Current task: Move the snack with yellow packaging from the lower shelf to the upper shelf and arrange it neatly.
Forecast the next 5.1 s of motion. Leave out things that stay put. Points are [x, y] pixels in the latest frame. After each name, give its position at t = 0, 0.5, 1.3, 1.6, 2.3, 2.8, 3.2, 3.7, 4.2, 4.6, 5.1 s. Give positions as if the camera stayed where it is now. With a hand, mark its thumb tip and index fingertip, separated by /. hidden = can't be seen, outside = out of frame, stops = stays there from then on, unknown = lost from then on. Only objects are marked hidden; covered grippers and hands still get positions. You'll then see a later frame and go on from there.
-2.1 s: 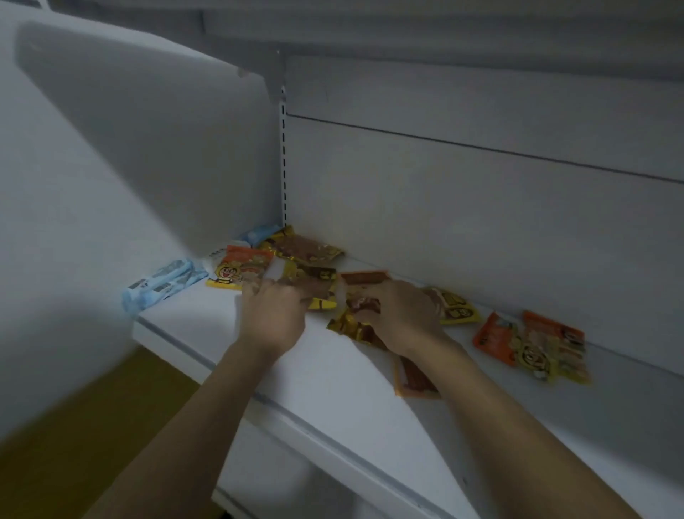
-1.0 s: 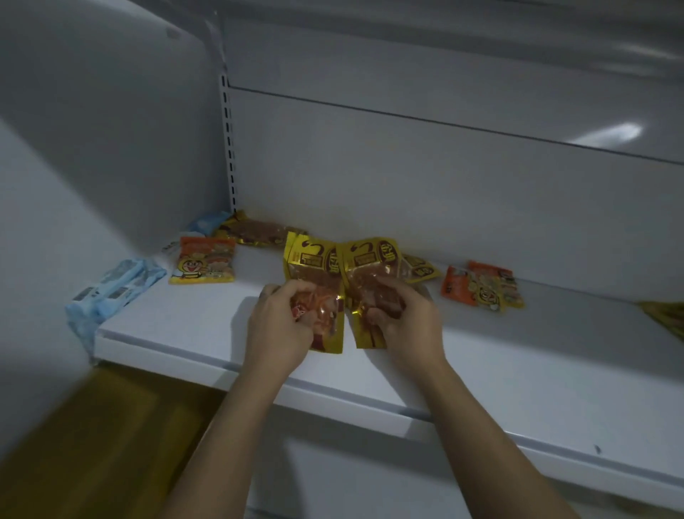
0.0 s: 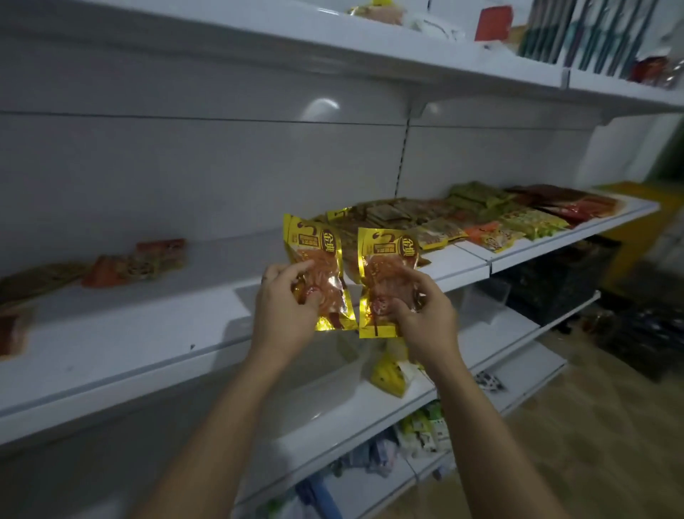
yellow meat snack pouch: [318, 273] [337, 251] [320, 226] stops
yellow meat snack pouch: [387, 281] [400, 254] [352, 221] stops
yellow meat snack pouch: [41, 281] [41, 281] [41, 281] [41, 281] [41, 281] [41, 281] [41, 281] [52, 273] [33, 290] [58, 276] [11, 310]
left hand: [316, 289]/[311, 257] [349, 261]/[338, 238] [331, 228]/[322, 223] [335, 225]/[328, 225] [287, 233]/[260, 221] [119, 299]/[66, 289] outside outside outside outside outside
right hand: [392, 301]/[396, 266] [414, 255]/[411, 245] [357, 225]/[354, 213] [354, 224]/[350, 227] [299, 225]/[281, 192] [152, 291]/[119, 254] outside/[5, 294] outside/[19, 296] [10, 290]/[30, 274] [16, 298]/[30, 292] [38, 301]/outside

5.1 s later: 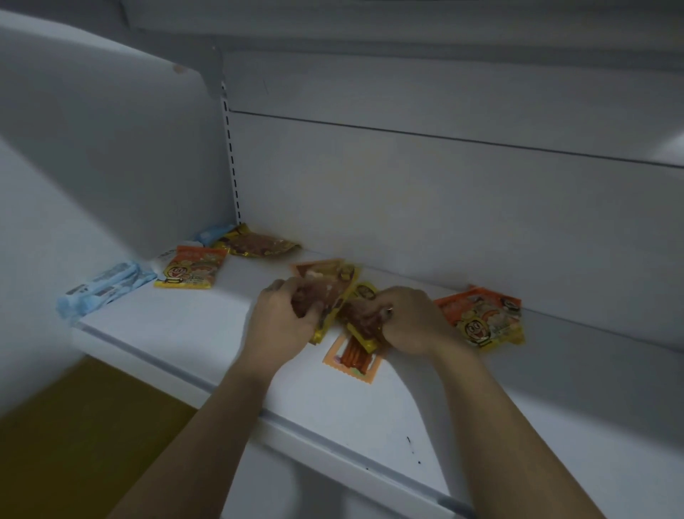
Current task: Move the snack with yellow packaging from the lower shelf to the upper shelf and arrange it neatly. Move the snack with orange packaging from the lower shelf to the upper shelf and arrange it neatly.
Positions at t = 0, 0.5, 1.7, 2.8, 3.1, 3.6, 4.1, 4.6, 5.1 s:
yellow meat snack pouch: [324, 296] [334, 305] [370, 290] outside outside outside outside outside outside
yellow meat snack pouch: [367, 316] [372, 317] [444, 291] outside outside outside outside stops
left hand: [322, 302]/[310, 287] [327, 307]/[314, 290] [370, 303]/[366, 283] outside outside outside outside outside [425, 336]/[400, 297]
right hand: [390, 323]/[361, 319] [364, 311]/[374, 305] [449, 313]/[453, 283] outside outside outside outside outside [452, 328]/[458, 285]

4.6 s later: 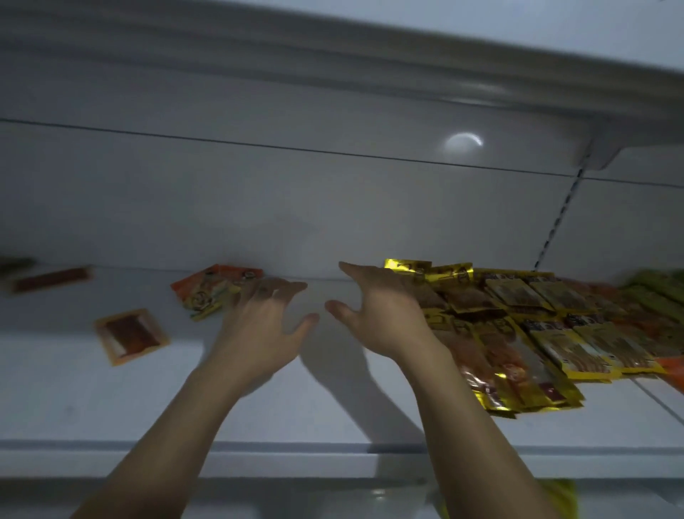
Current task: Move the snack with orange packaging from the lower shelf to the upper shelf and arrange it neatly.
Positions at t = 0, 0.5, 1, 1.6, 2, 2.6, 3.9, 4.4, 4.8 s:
orange spicy stick packet: [51, 279] [51, 279] [65, 279] [97, 303] [95, 308] [99, 300] [555, 382] outside outside
orange spicy stick packet: [130, 335] [130, 335] [130, 335] [114, 318] [119, 317] [117, 298] [679, 427] outside outside
left hand: [318, 313]/[302, 283] [78, 309]/[85, 283] [46, 289]/[37, 265] [56, 299]/[67, 308] [48, 307]/[73, 286] [70, 311]/[64, 297] [555, 400]/[588, 370] outside outside
right hand: [326, 299]/[342, 255] [126, 299]/[147, 261] [85, 311]/[105, 291] [96, 312]/[135, 297] [97, 323]/[146, 301] [112, 311]/[128, 308] [669, 468]/outside outside unknown

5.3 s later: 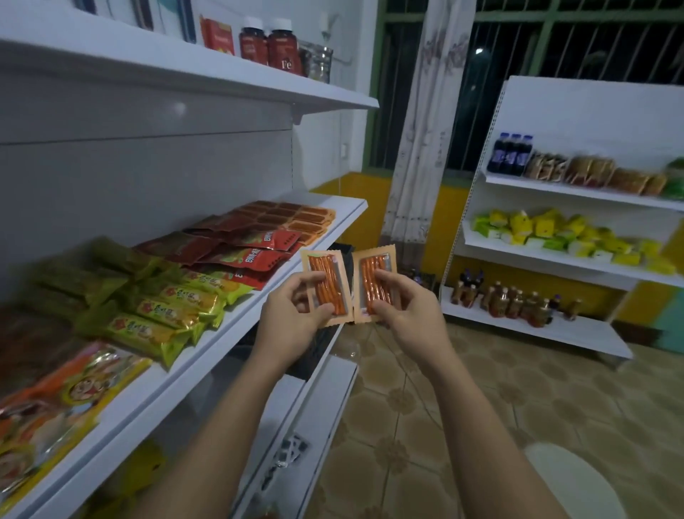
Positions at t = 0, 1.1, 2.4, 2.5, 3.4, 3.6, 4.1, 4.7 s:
orange spicy stick packet: [327, 286] [282, 203] [231, 216] [234, 216] hidden hidden hidden hidden
orange spicy stick packet: [376, 282] [320, 196] [243, 210] [243, 211] hidden hidden hidden hidden
left hand: [332, 310]/[326, 276] [286, 206]/[280, 197] [241, 218]/[225, 216] [243, 217]/[230, 214] [229, 200]/[195, 194] [208, 228]/[159, 217] [194, 408]/[33, 505] unknown
right hand: [374, 299]/[376, 268] [319, 204]/[316, 192] [249, 211]/[236, 210] [248, 212]/[237, 212] [234, 205]/[199, 176] [218, 226]/[164, 190] [195, 415]/[39, 390] unknown

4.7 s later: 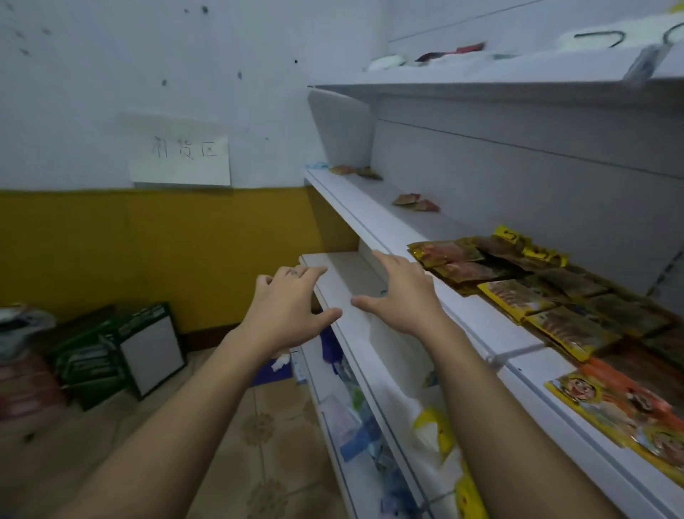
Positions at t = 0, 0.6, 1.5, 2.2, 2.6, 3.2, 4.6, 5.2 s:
orange cartoon snack bag: [406, 199] [406, 199] [406, 202] [402, 210] [403, 214] [411, 198] [585, 333] [669, 329]
orange cartoon snack bag: [425, 205] [425, 205] [422, 205] [426, 222] [425, 225] [434, 207] [639, 396] outside
left hand: [345, 303]/[327, 257] [346, 216]/[340, 195] [394, 203]/[403, 188] [391, 196]/[396, 200] [392, 203]/[400, 198] [399, 191]/[405, 178] [566, 318]/[587, 309] [660, 320]/[682, 308]
right hand: [349, 294]/[374, 245] [349, 212]/[367, 191] [391, 196]/[402, 190] [407, 207]/[416, 211] [406, 212]/[416, 209] [417, 199]/[434, 185] [614, 388]/[656, 385] outside

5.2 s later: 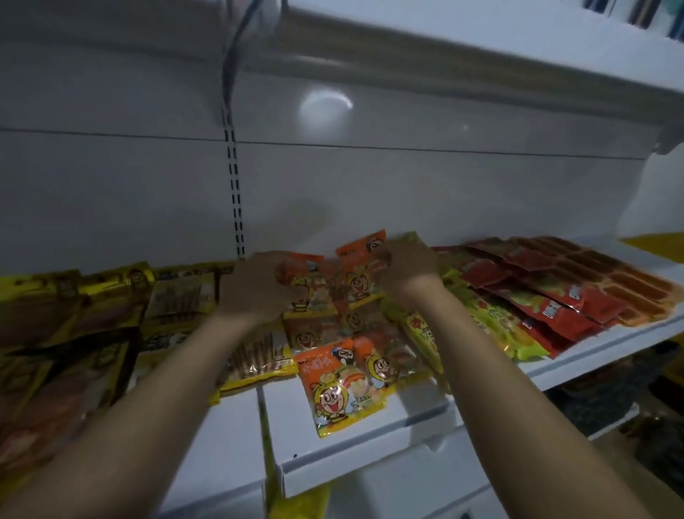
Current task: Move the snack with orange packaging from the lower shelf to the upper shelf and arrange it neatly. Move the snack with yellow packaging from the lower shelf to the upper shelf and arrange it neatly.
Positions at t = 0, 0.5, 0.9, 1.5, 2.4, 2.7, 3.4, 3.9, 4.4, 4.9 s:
orange cartoon snack bag: [363, 268] [341, 260] [340, 271] [351, 280] hidden hidden hidden hidden hidden hidden
left hand: [311, 286]/[309, 266] [322, 306]/[309, 285] [324, 305]/[317, 292] [290, 304]/[278, 275] unknown
right hand: [377, 267]/[369, 248] [347, 258]/[347, 260] [333, 280]/[329, 277] [294, 263]/[274, 224] unknown

